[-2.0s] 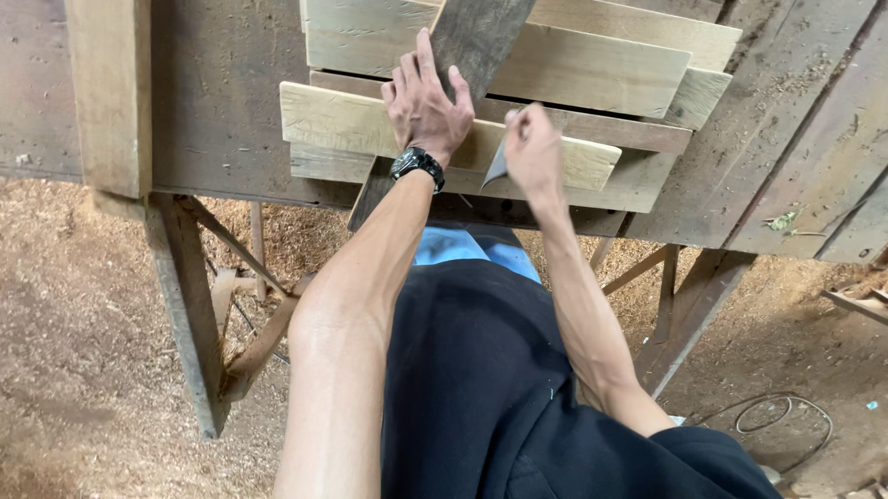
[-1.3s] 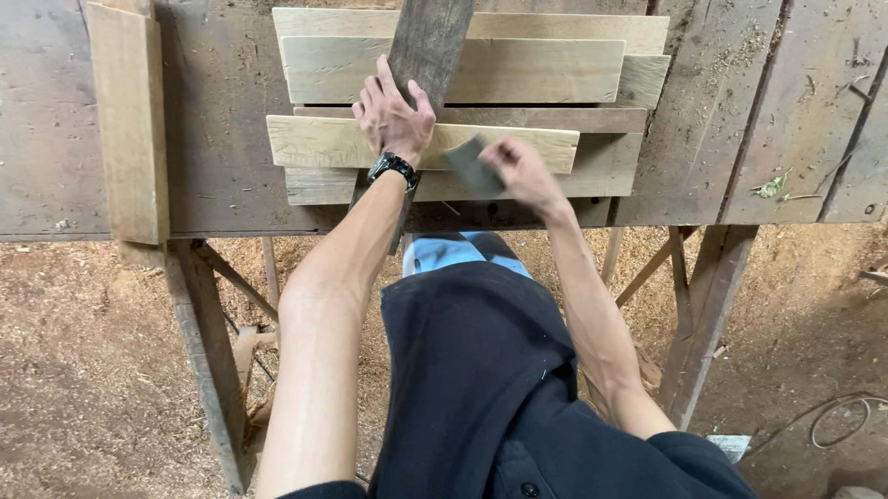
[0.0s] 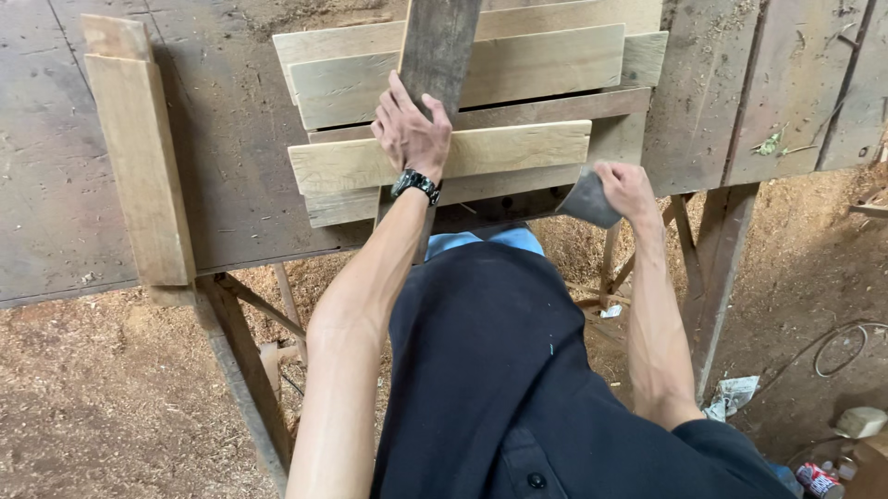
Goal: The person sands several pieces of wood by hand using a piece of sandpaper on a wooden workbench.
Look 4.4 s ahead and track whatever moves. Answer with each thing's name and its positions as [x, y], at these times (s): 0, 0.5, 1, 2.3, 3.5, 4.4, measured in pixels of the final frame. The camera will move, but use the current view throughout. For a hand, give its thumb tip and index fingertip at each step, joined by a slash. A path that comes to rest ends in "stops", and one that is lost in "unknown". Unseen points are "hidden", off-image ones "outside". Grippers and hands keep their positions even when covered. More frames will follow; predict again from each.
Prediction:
grey-brown sandpaper piece: [588, 200] [595, 176] [605, 164] [620, 133] [517, 111] [511, 107]
short yellowish plank: [441, 154] [439, 147] [457, 142] [461, 125] [475, 141] [477, 155]
left hand: [425, 99]/[388, 72] [403, 115]/[366, 90] [322, 163]/[314, 146] [326, 165]/[323, 155] [356, 145]/[342, 120] [422, 142]/[395, 104]
right hand: [598, 168]/[599, 186] [582, 142]/[579, 133] [595, 134]/[593, 117] [603, 101]/[603, 83] [511, 140]/[493, 119] [497, 135]/[488, 117]

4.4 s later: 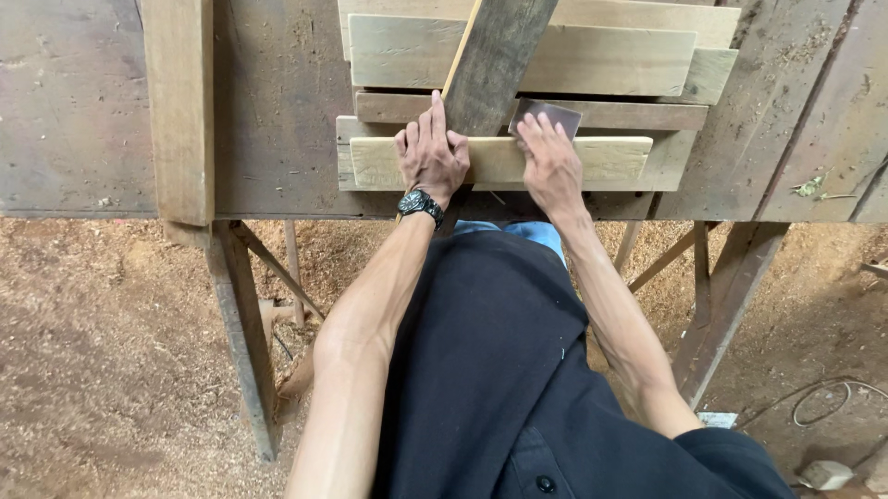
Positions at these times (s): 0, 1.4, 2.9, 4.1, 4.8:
grey-brown sandpaper piece: [547, 121] [625, 192] [698, 139] [698, 140] [705, 150]
short yellowish plank: [501, 161] [535, 200] [633, 211] stops
reddish-brown plank: [527, 109] [527, 109] [548, 120] stops
wide greyish-tan plank: [511, 187] [511, 187] [511, 187] [511, 187] [490, 181]
left hand: [451, 135]/[433, 91] [450, 225]/[468, 170] [393, 102]/[366, 91] [391, 113]/[367, 102] [345, 131]/[343, 134]
right hand: [526, 146]/[522, 126] [645, 181]/[640, 187] [748, 125]/[734, 131] [744, 129]/[733, 131] [747, 138]/[727, 143]

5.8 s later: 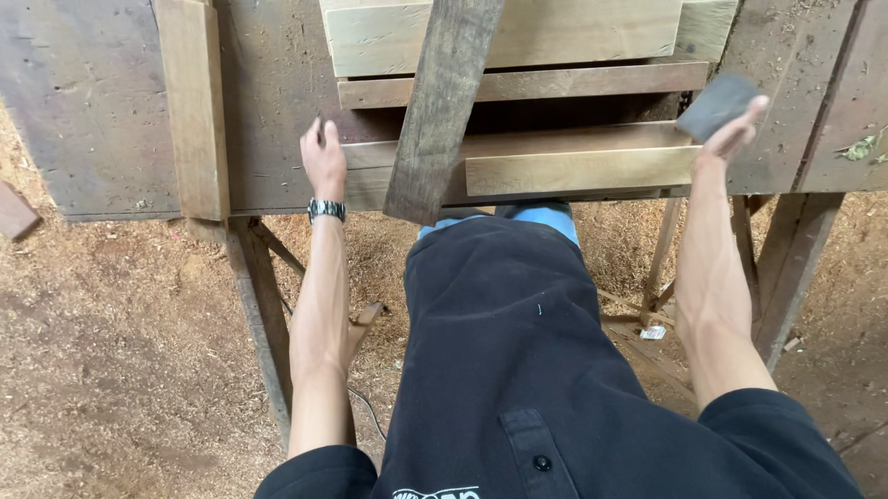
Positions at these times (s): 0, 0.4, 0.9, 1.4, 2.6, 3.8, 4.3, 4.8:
grey-brown sandpaper piece: [716, 108] [719, 66] [680, 82] [677, 93] [696, 66] [707, 95] [742, 29] [714, 21]
reddish-brown plank: [524, 85] [515, 85] [506, 90] [511, 104] [509, 95] [521, 121] [511, 116] [511, 116]
wide greyish-tan plank: [506, 148] [448, 174] stops
long grey-green plank: [705, 29] [705, 29] [705, 29] [705, 29] [705, 29] [705, 29] [705, 29] [694, 47]
left hand: [327, 123]/[319, 121] [318, 80]/[329, 83] [332, 93]/[344, 112] [345, 105]/[342, 95] [335, 83]/[332, 88] [422, 109]/[388, 87] [289, 35]/[313, 44] [294, 20]/[321, 43]
right hand: [779, 92]/[762, 90] [785, 67]/[713, 66] [745, 59]/[731, 64] [732, 70]/[739, 62] [751, 50]/[752, 53] [762, 97]/[748, 84] [825, 17]/[752, 22] outside

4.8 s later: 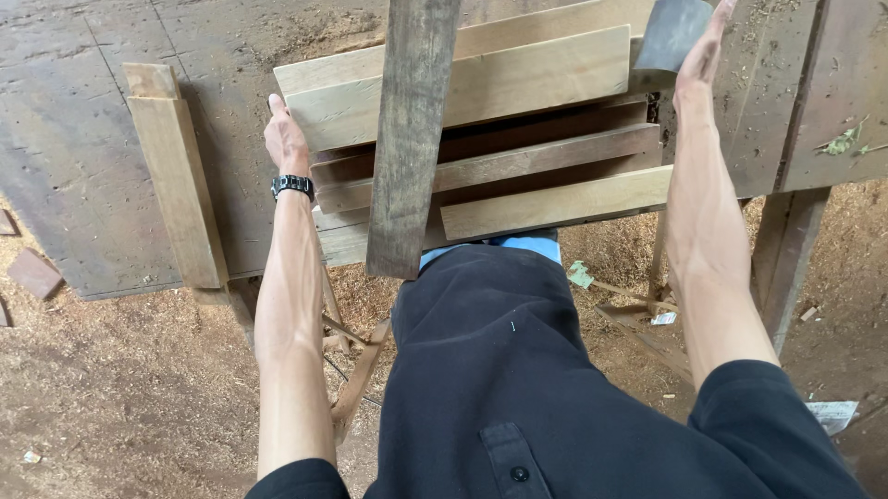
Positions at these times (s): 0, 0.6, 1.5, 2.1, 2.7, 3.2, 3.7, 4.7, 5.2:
grey-brown sandpaper piece: [673, 35] [668, 28] [660, 14] [674, 38] [673, 55] [668, 61] [649, 46] [584, 65] [584, 65]
wide pale greenish plank: [462, 87] [462, 87] [462, 87] [452, 88] [459, 99] [460, 105] [478, 94] stops
long pale tan plank: [475, 39] [475, 39] [475, 39] [470, 43] [477, 56] [475, 60] [488, 54] [483, 58] [497, 56]
long grey-green plank: [649, 76] [626, 70] [613, 61] [629, 65] [631, 77] [629, 75] [640, 92] [652, 74] [652, 74]
left hand: [268, 97]/[298, 110] [272, 108]/[306, 118] [295, 95]/[296, 113] [266, 92]/[302, 114] [264, 98]/[299, 140] [258, 122]/[294, 133] [322, 116]/[297, 102] [290, 103]/[283, 85] [318, 79]/[329, 107]
right hand: [730, 8]/outside outside outside [732, 4]/outside [730, 28]/[738, 22] [719, 29]/[719, 30] [667, 16]/[653, 39] [675, 9]/[673, 20] [693, 13]/[679, 38]

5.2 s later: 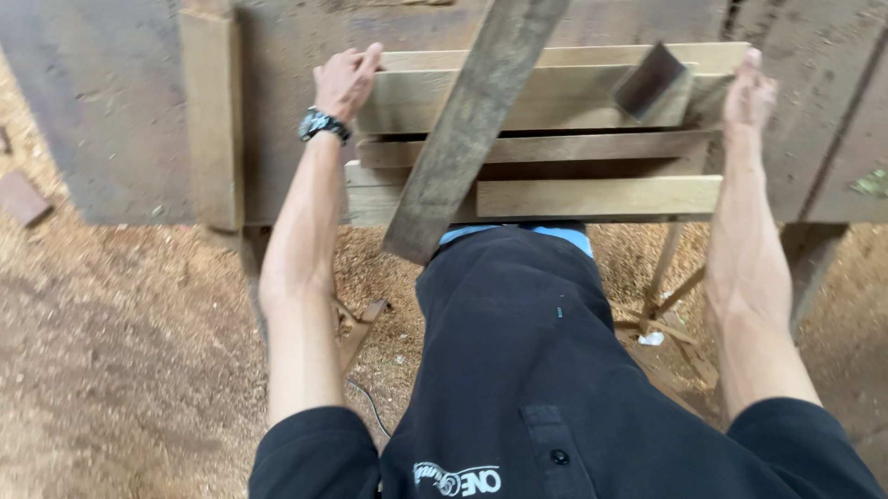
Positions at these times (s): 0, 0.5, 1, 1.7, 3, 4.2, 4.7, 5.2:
short yellowish plank: [602, 195] [602, 195] [602, 195] [605, 200] [560, 194] [572, 198] [575, 196] [640, 174]
left hand: [375, 45]/[377, 76] [380, 71]/[372, 80] [377, 83]/[372, 70] [378, 102]/[354, 72] [380, 77]/[342, 57] [495, 170]/[508, 155] [516, 207]/[542, 172] [545, 202]/[581, 155]
right hand: [757, 52]/[735, 75] [746, 63]/[725, 79] [714, 119]/[734, 116] [703, 194]/[732, 200] [674, 64]/[689, 70] [671, 191]/[717, 183] [673, 189]/[716, 176] [776, 167]/[780, 155]

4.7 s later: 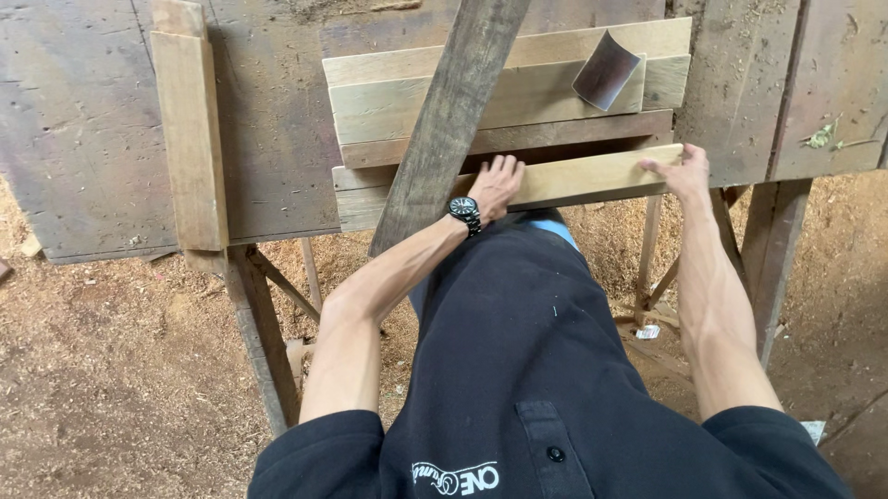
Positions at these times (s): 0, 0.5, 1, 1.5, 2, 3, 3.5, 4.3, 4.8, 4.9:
grey-brown sandpaper piece: [606, 72] [606, 72] [606, 72] [614, 57] [658, 36] [554, 106] [555, 138] [544, 123] [524, 114] [521, 108]
short yellowish plank: [552, 182] [610, 150] [644, 144] [495, 134] [493, 142] [508, 137] [510, 144] [506, 137] [494, 132] [492, 133]
left hand: [496, 198]/[517, 161] [523, 189]/[551, 138] [551, 193]/[587, 126] [442, 171]/[473, 130] [444, 168]/[477, 132] [445, 172]/[376, 98] [453, 141]/[404, 64] [465, 116]/[369, 97] [468, 121]/[370, 118] [466, 121]/[379, 119]
right hand: [645, 163]/[684, 147] [738, 129]/[739, 118] [816, 108]/[812, 101] [624, 68]/[663, 49] [675, 24]/[685, 22] [523, 124]/[571, 70] [547, 160]/[545, 138] [522, 139]/[519, 117] [503, 146]/[497, 114] [500, 139]/[493, 106]

